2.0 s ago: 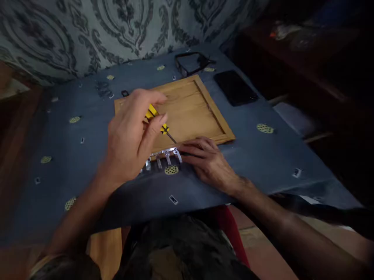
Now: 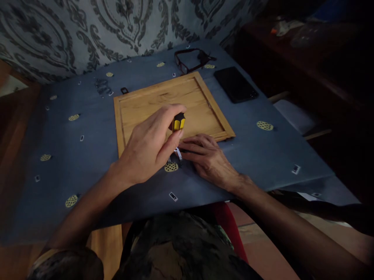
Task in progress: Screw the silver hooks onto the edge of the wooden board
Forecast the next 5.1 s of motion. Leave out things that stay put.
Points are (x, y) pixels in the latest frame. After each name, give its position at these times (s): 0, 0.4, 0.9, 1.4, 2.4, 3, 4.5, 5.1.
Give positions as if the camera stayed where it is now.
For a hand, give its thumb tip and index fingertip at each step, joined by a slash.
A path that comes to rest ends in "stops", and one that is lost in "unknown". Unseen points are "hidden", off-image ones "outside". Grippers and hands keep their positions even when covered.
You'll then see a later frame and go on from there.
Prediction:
yellow and black screwdriver: (178, 127) (178, 127) (176, 127) (173, 128) (173, 127) (175, 128) (143, 103) (147, 119)
left hand: (178, 131)/(189, 112) (181, 130)/(187, 116) (180, 130)/(185, 116) (172, 130)/(185, 116) (172, 125)/(185, 116) (174, 126)/(185, 119) (135, 97)/(131, 98) (145, 124)/(143, 122)

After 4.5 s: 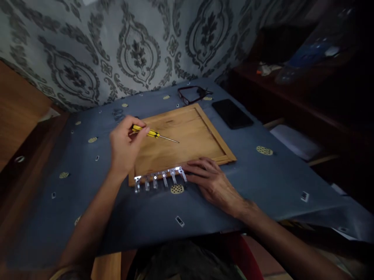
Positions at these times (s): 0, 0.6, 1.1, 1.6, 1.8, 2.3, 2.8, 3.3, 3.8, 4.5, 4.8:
yellow and black screwdriver: (154, 134) (155, 143) (153, 144) (153, 144) (153, 144) (153, 144) (153, 147) (138, 153) (170, 165) (171, 157) (174, 157)
left hand: (148, 129)/(145, 129) (153, 147)/(152, 145) (122, 134)/(118, 130) (118, 136)/(114, 133) (118, 134)/(115, 131) (149, 145)/(149, 139) (151, 143)/(148, 140) (139, 137)/(139, 124) (174, 149)/(180, 138) (177, 151)/(184, 143) (179, 153)/(186, 145)

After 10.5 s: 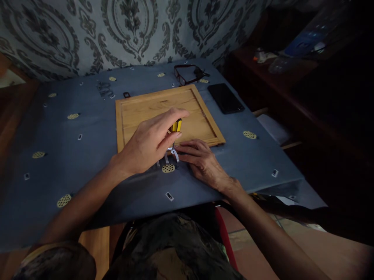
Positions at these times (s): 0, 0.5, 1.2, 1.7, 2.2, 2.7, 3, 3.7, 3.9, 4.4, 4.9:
yellow and black screwdriver: (176, 128) (180, 130) (175, 127) (176, 129) (179, 129) (177, 131) (178, 132) (174, 131) (168, 125) (152, 123) (149, 135)
left hand: (177, 133)/(193, 118) (177, 132)/(193, 121) (176, 129)/(187, 116) (177, 132)/(189, 120) (178, 133)/(190, 120) (176, 133)/(190, 123) (176, 133)/(190, 123) (175, 131)/(189, 122) (170, 121)/(178, 109) (147, 119)/(144, 117) (160, 150)/(154, 142)

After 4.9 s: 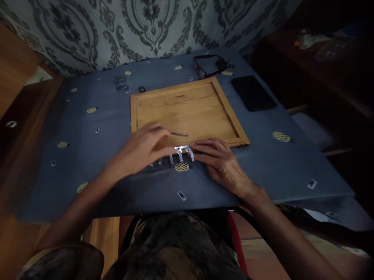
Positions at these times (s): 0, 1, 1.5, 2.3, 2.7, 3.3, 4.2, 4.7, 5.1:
left hand: (174, 147)/(168, 139) (176, 165)/(167, 153) (163, 170)/(159, 152) (163, 165)/(159, 151) (174, 166)/(164, 152) (174, 166)/(165, 153) (162, 165)/(158, 154) (152, 166)/(149, 152) (154, 165)/(151, 154)

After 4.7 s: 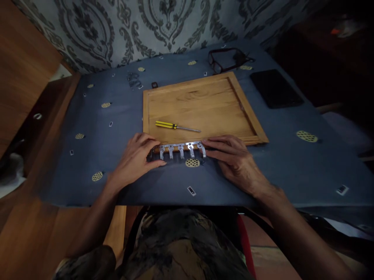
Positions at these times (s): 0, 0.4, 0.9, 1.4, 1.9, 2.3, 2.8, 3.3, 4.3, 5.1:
yellow and black screwdriver: (176, 127) (176, 127) (176, 127) (176, 127) (176, 127) (176, 127) (176, 127) (176, 127) (176, 127) (177, 106)
left hand: (163, 160)/(161, 146) (165, 160)/(162, 149) (152, 160)/(149, 142) (160, 161)/(158, 144) (185, 136)/(187, 132) (206, 164)/(196, 145) (204, 158)/(195, 147) (204, 158)/(196, 147) (173, 128)/(175, 124) (176, 110)/(172, 107)

